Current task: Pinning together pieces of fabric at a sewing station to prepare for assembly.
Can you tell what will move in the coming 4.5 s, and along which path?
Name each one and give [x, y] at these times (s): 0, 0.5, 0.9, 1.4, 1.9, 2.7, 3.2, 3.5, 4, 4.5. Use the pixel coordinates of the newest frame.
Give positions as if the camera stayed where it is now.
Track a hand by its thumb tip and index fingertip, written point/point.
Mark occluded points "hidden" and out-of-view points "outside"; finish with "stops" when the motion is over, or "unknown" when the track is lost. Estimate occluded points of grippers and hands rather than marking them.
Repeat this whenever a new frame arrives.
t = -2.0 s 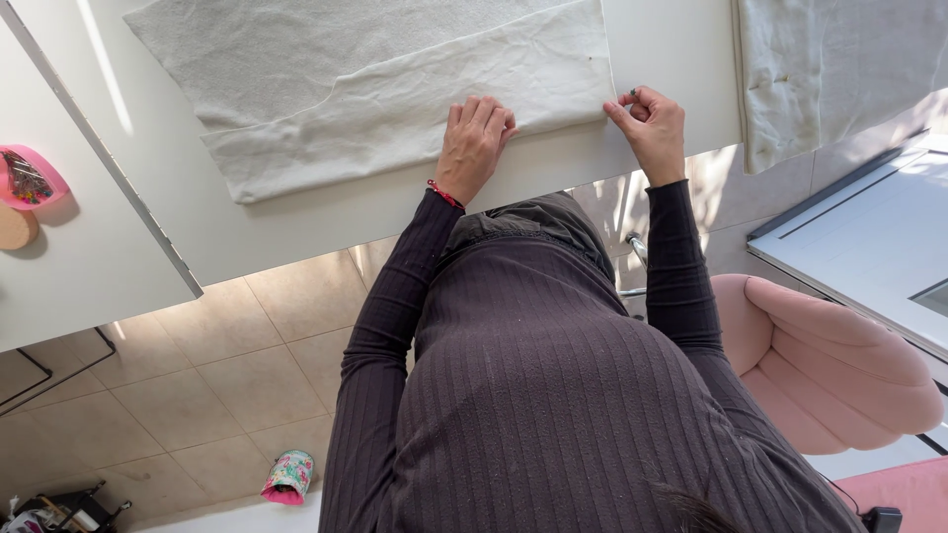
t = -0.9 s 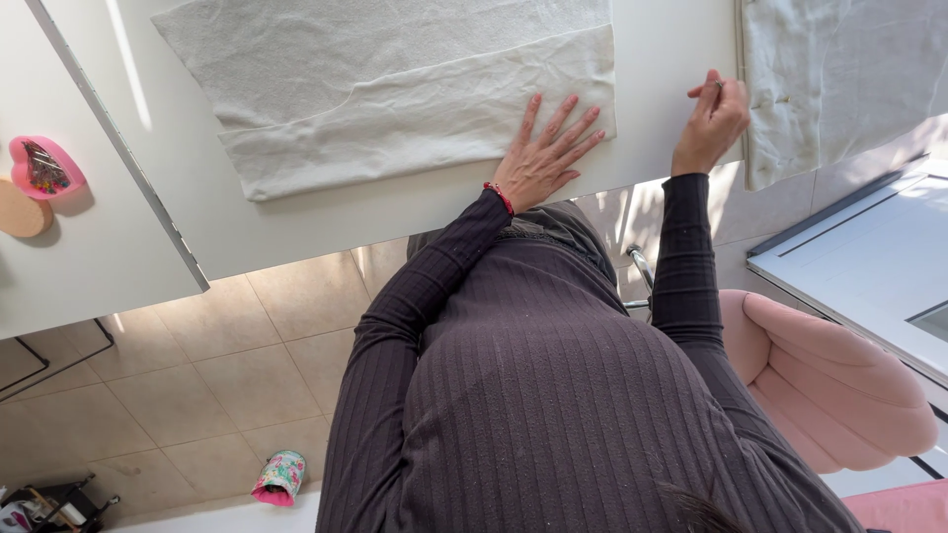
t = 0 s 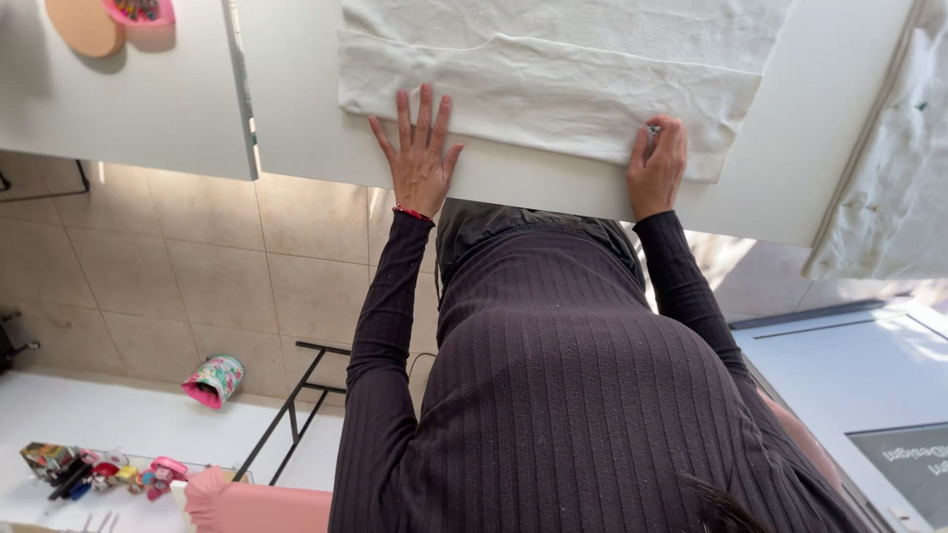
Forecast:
white folded fabric piece: [555, 67] [534, 60] [514, 42] [489, 49] [484, 35] [463, 37] [472, 34] stops
green star-headed pin: hidden outside outside outside [240, 7] stops
left hand: [465, 143]/[448, 98] [340, 104]/[314, 95] [341, 106]/[321, 105] [333, 107]/[320, 112] [325, 113]/[330, 115] [340, 117]/[355, 118] [343, 113]/[353, 112] [340, 113]/[351, 111] [344, 124]/[356, 119] [346, 121]/[359, 112]
right hand: [640, 129]/[647, 124] [548, 7]/[554, 9] outside [455, 4]/outside outside [343, 86]/[331, 92] [350, 96]/[336, 101] [346, 98]/[338, 101] stops

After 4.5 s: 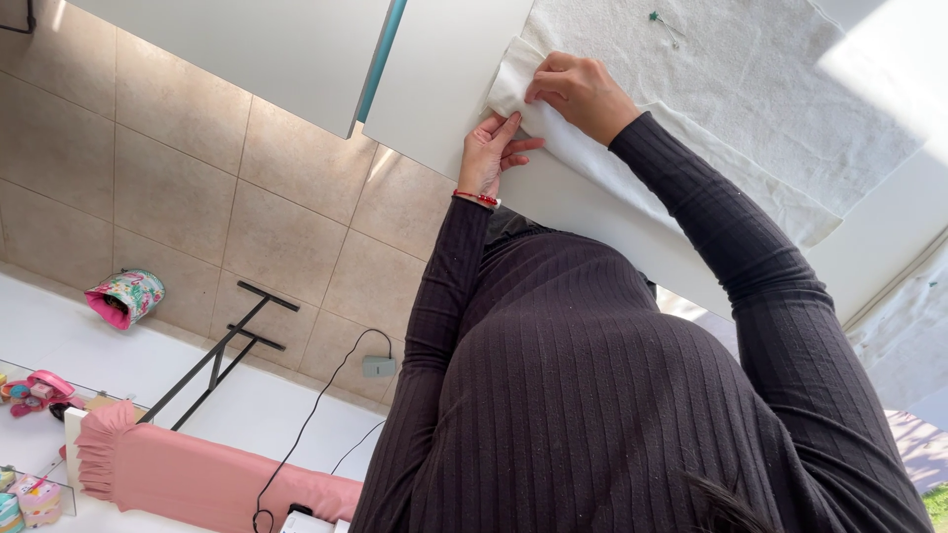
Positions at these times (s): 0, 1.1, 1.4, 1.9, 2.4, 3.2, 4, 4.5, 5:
white folded fabric piece: [699, 92] [678, 98] [671, 96] [669, 91] [662, 92] [669, 96] [673, 99] [673, 98] [677, 92]
teal star-headed pin: [526, 101] [520, 22] stops
small-headed straight pin: hidden hidden hidden [579, 83] [573, 85] [581, 87] [589, 87] [587, 88] [638, 44]
left hand: [516, 116]/[525, 109] [532, 81]/[524, 29] [512, 118]/[492, 92] [524, 114]/[512, 98] [526, 108]/[536, 106] [543, 108]/[546, 103] [538, 112]/[548, 110] [539, 111]/[549, 110] [506, 81]/[520, 74]
right hand: [535, 96]/[532, 98] outside outside/[701, 2] [570, 91]/[568, 85] [572, 85]/[567, 81] [580, 79]/[572, 82] [573, 89]/[568, 88] [570, 95]/[567, 93] [675, 14]/[675, 11]

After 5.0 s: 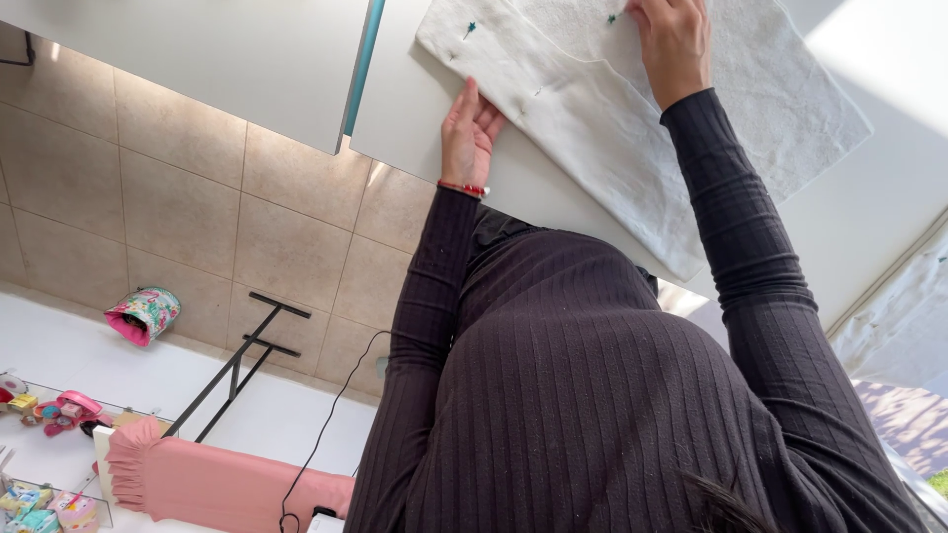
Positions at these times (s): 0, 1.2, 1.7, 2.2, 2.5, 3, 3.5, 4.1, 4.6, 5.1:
white folded fabric piece: [644, 89] [673, 83] [671, 84] [669, 75] [673, 71] [674, 67] [660, 60] [651, 0] outside [657, 58]
green star-headed pin: [615, 18] [614, 91] [599, 99] [593, 105] [597, 102] [600, 104] [606, 100] [615, 95] stops
left hand: [473, 88]/[490, 79] [549, 97]/[558, 92] [567, 106]/[573, 105] [569, 107]/[573, 104] [568, 110]/[574, 105] [564, 104]/[575, 101] [562, 113]/[570, 106] [587, 120]/[599, 116] [587, 120]/[601, 114] [591, 144]/[605, 133]
right hand: [637, 11]/[636, 8] [627, 77]/[621, 78] [612, 86]/[610, 88] [600, 95]/[602, 99] [611, 84]/[604, 85] [605, 94]/[609, 95] [574, 61]/[581, 40] outside outside outside

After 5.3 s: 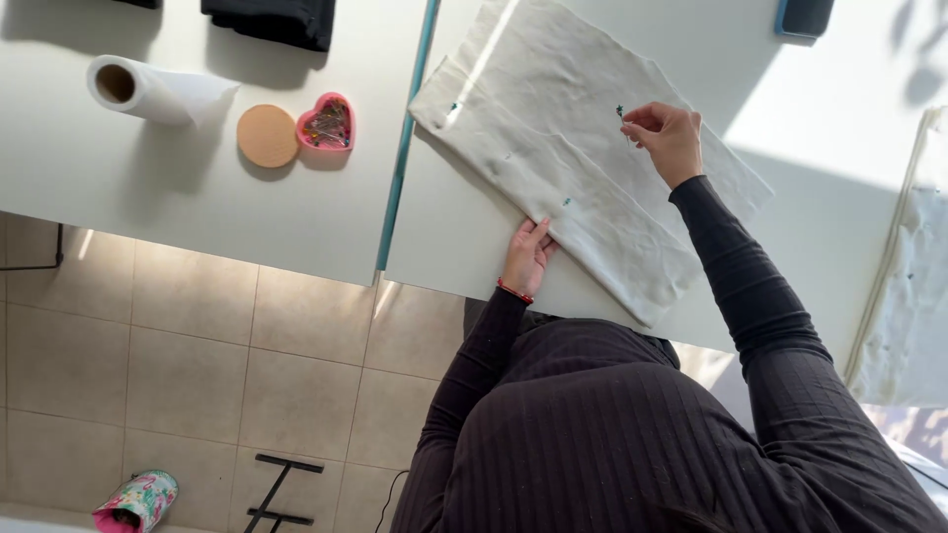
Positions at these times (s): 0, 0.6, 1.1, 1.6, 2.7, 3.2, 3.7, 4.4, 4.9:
white folded fabric piece: [585, 155] [579, 157] [594, 154] [592, 161] stops
teal star-headed pin: [619, 113] [729, 168] [729, 168] [729, 168] [729, 168] [729, 168] [729, 168] [671, 221] [676, 223]
red star-headed pin: hidden [660, 125] [617, 185] [580, 217] [584, 218] [637, 161] [648, 154] [663, 145] [663, 145]
right hand: [624, 121]/[626, 117] [655, 134]/[654, 115] [620, 165]/[625, 164] [585, 201]/[593, 201] [580, 209]/[593, 209] [624, 167]/[627, 162] [632, 136]/[633, 139] [582, 201]/[589, 195] [584, 203]/[593, 199]

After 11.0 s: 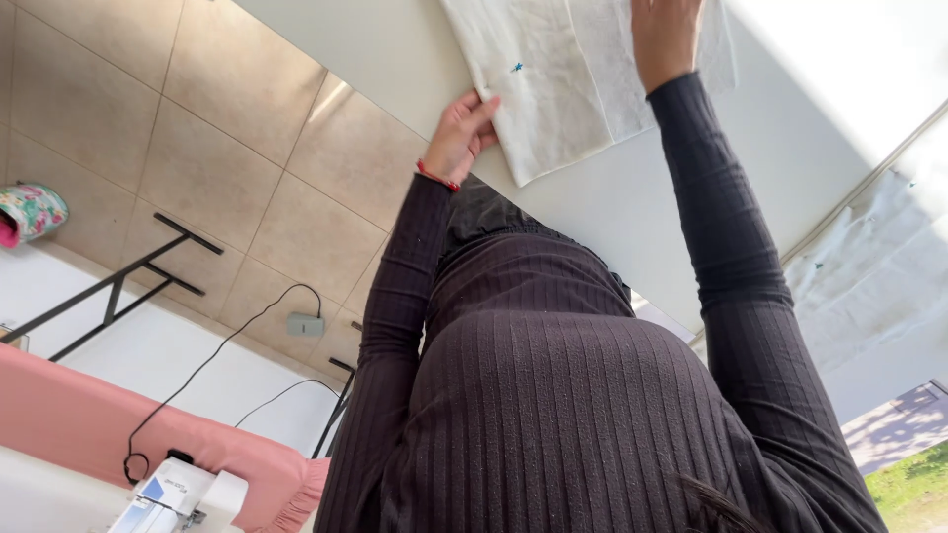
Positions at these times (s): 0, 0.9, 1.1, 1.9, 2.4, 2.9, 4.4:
white folded fabric piece: [585, 59] [587, 72] [588, 78] [586, 75] [592, 23] [592, 23] outside
red star-headed pin: [656, 56] [656, 56] [656, 56] [656, 56] [678, 48] outside hidden
left hand: [492, 99]/[504, 87] [530, 151]/[529, 144] [522, 153]/[524, 142] [505, 160]/[511, 154] [594, 162]/[612, 105] [486, 163]/[495, 154] outside

